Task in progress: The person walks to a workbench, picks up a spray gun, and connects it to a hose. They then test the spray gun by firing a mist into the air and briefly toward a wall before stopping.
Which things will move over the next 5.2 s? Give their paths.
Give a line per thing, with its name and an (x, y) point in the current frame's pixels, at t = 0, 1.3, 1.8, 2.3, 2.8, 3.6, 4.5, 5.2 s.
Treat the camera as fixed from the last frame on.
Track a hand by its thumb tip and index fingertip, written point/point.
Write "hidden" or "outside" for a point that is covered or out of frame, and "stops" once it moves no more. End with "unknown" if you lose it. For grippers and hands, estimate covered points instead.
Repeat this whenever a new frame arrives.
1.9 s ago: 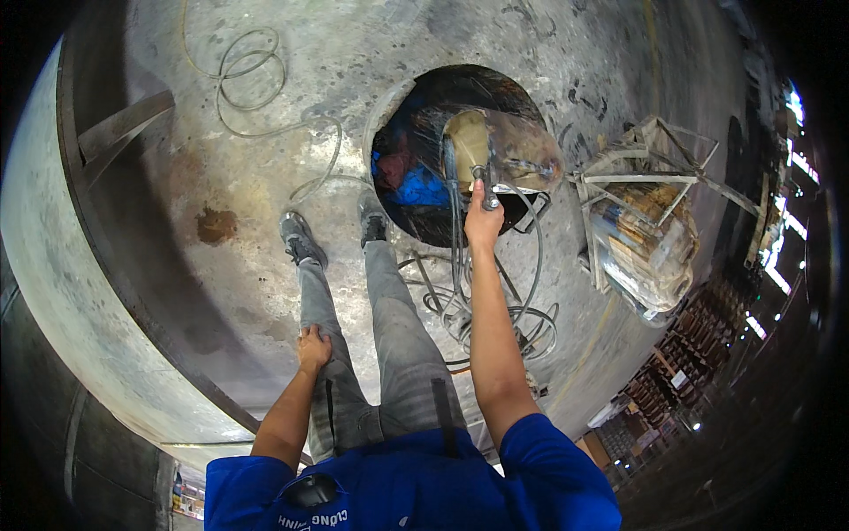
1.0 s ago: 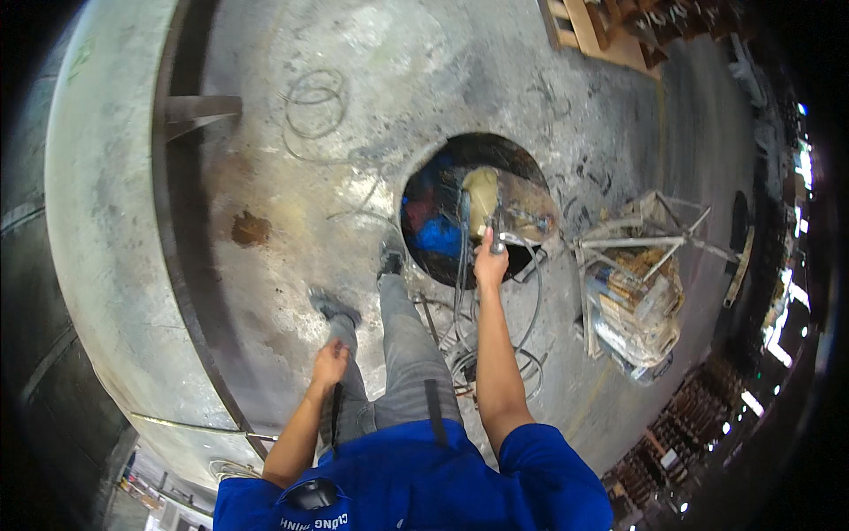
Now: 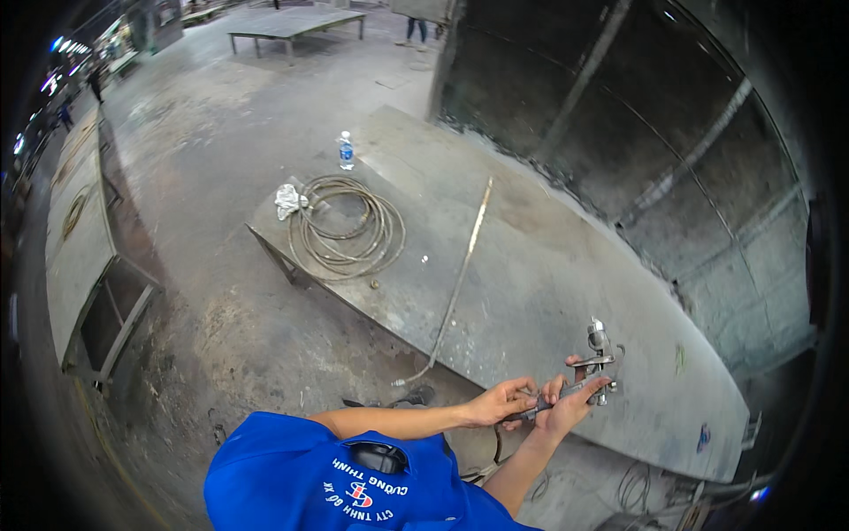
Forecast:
metal spray gun with attached hoses: (596, 369) (599, 255) (633, 232) (671, 220) (676, 208) (683, 208) (626, 185) (595, 165)
left hand: (535, 394)/(539, 404) (544, 287)/(548, 298) (638, 293)/(646, 280) (677, 293)/(680, 280) (690, 282)/(689, 271) (694, 282)/(697, 269) (655, 249)/(651, 240) (633, 224)/(631, 216)
right hand: (611, 378)/(586, 359) (608, 267)/(578, 264) (626, 266)/(625, 264) (657, 254)/(661, 254) (670, 244)/(669, 241) (671, 250)/(676, 252) (638, 224)/(636, 220) (603, 202)/(604, 202)

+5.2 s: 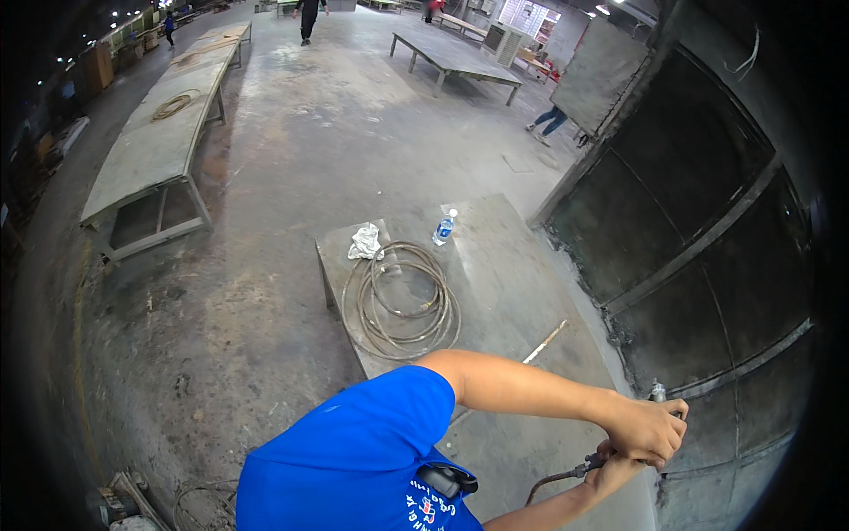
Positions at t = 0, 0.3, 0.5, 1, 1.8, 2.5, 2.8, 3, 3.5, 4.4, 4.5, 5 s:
metal spray gun with attached hoses: (657, 400) (657, 393) (659, 388) (667, 383) (714, 437) (750, 475) (728, 504) (742, 462) (730, 466) (715, 457) (716, 456) (712, 448)
left hand: (649, 475)/(653, 465) (649, 470)/(652, 460) (648, 467)/(655, 455) (650, 468)/(658, 457) (664, 527)/(674, 516) unknown
right hand: (641, 435)/(642, 432) (641, 431)/(642, 428) (642, 425)/(645, 418) (640, 419)/(647, 415) (659, 478)/(679, 479) (714, 513)/(714, 504) (722, 516)/(712, 502) (705, 497)/(723, 493) (699, 504)/(707, 499) (684, 492)/(684, 492) (681, 493)/(682, 492) (678, 486)/(678, 485)

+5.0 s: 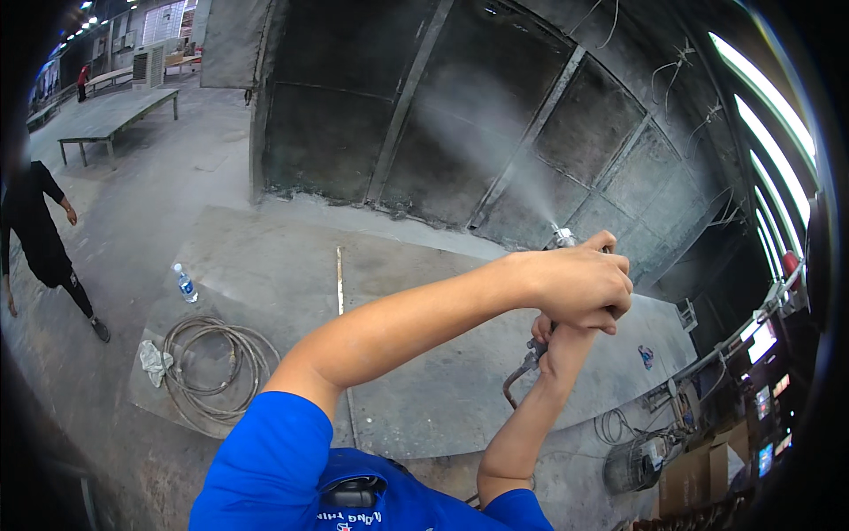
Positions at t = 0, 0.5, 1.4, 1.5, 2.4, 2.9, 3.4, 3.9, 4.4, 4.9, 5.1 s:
metal spray gun with attached hoses: (568, 243) (562, 240) (552, 274) (552, 276) (446, 370) (462, 376) (465, 373) (456, 385) (445, 389) (426, 388) (431, 387)
left hand: (604, 338)/(602, 320) (602, 329)/(605, 309) (517, 231)/(534, 236) (515, 232)/(530, 238) (418, 349)/(412, 370) (443, 360)/(437, 380) (443, 361)/(435, 367) (429, 366)/(419, 385) (418, 377)/(417, 382) (397, 383)/(398, 378) (403, 395)/(408, 379)
right hand: (569, 292)/(568, 291) (567, 280)/(569, 270) (559, 290)/(531, 280) (554, 289)/(530, 280) (449, 373)/(438, 379) (464, 381)/(454, 386) (479, 366)/(455, 381) (458, 388)/(448, 393) (438, 398)/(436, 381) (426, 400)/(422, 390) (428, 400)/(423, 393)

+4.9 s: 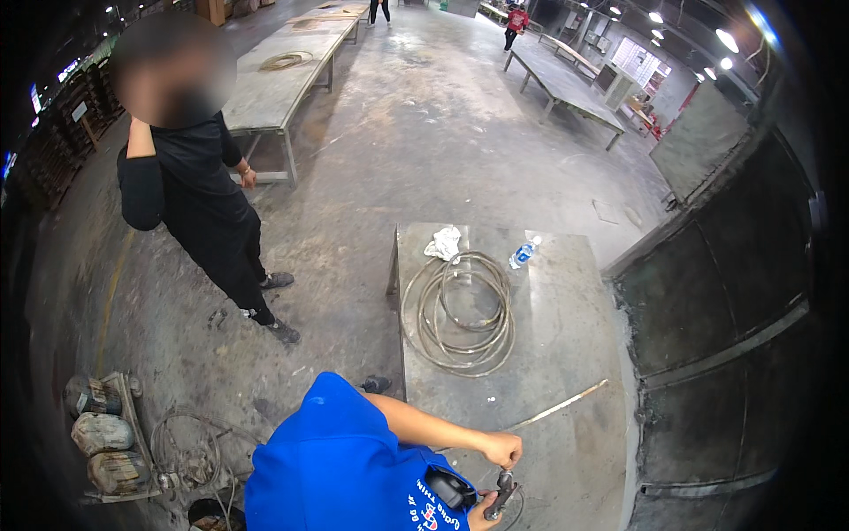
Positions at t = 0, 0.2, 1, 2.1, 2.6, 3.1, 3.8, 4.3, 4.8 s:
metal spray gun with attached hoses: (503, 493) (506, 496) (492, 502) (498, 504) outside hidden hidden hidden hidden
left hand: (503, 468)/(508, 468) (493, 475)/(509, 476) (482, 485)/(488, 481) (486, 470)/(490, 470) (503, 446)/(510, 443) (479, 421)/(479, 422) outside unknown
right hand: (494, 494)/(501, 489) (497, 495)/(501, 491) (492, 499)/(483, 499) (490, 507)/(486, 503) outside unknown

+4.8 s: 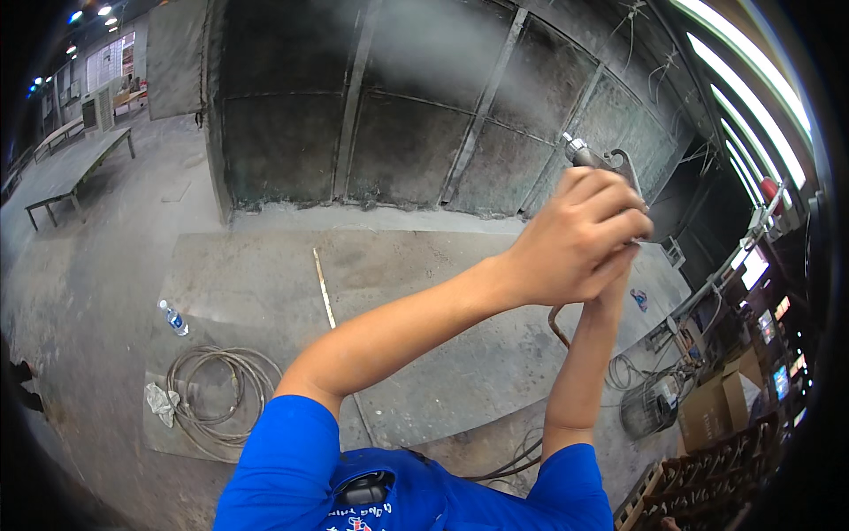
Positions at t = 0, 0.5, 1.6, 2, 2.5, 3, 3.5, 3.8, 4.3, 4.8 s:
metal spray gun with attached hoses: (593, 165) (596, 213) (546, 240) (509, 282) (520, 270) (495, 277) (497, 302) (512, 312) (534, 327) (533, 328)
left hand: (629, 253)/(636, 233) (528, 203)/(538, 178) (504, 207)/(500, 203) (468, 276)/(465, 268) (470, 265)/(470, 257) (446, 270)/(459, 250) (450, 283)/(444, 265) (486, 285)/(476, 279) (472, 239)/(473, 234) (379, 190)/(387, 195)
right hand: (602, 208)/(596, 203) (588, 227)/(576, 200) (553, 247)/(517, 248) (490, 303)/(492, 265) (511, 296)/(497, 270) (500, 295)/(478, 287) (524, 320)/(486, 325) (527, 329)/(495, 335) (529, 334)/(508, 328) (530, 335)/(507, 331)

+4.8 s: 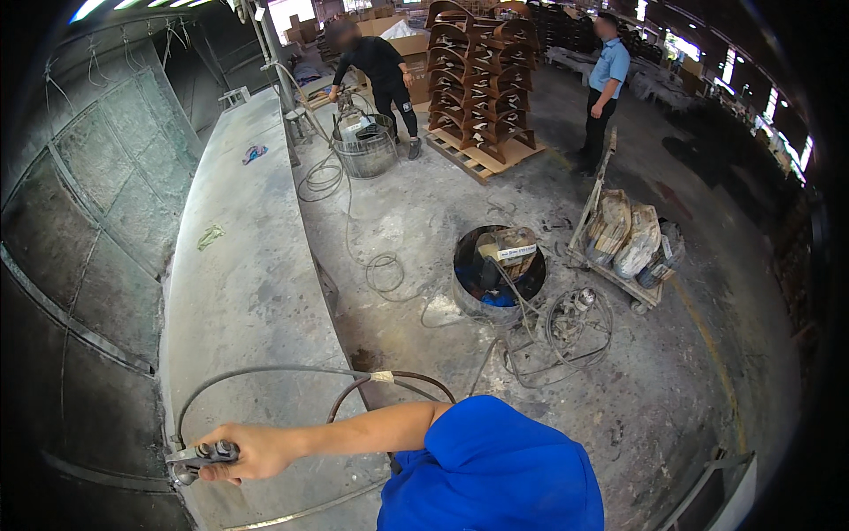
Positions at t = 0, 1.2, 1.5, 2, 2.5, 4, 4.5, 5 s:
metal spray gun with attached hoses: (199, 458) (210, 481) (212, 473) (312, 402) (350, 404) (387, 486) (358, 501) (342, 510)
left hand: outside outside outside outside (407, 514)/(404, 510) outside outside outside
right hand: (202, 480)/(211, 477) (214, 503)/(226, 502) (216, 493)/(202, 482) (311, 406)/(310, 409) (347, 409)/(359, 409) (385, 496)/(373, 476) (360, 512)/(344, 492) (343, 523)/(331, 504)

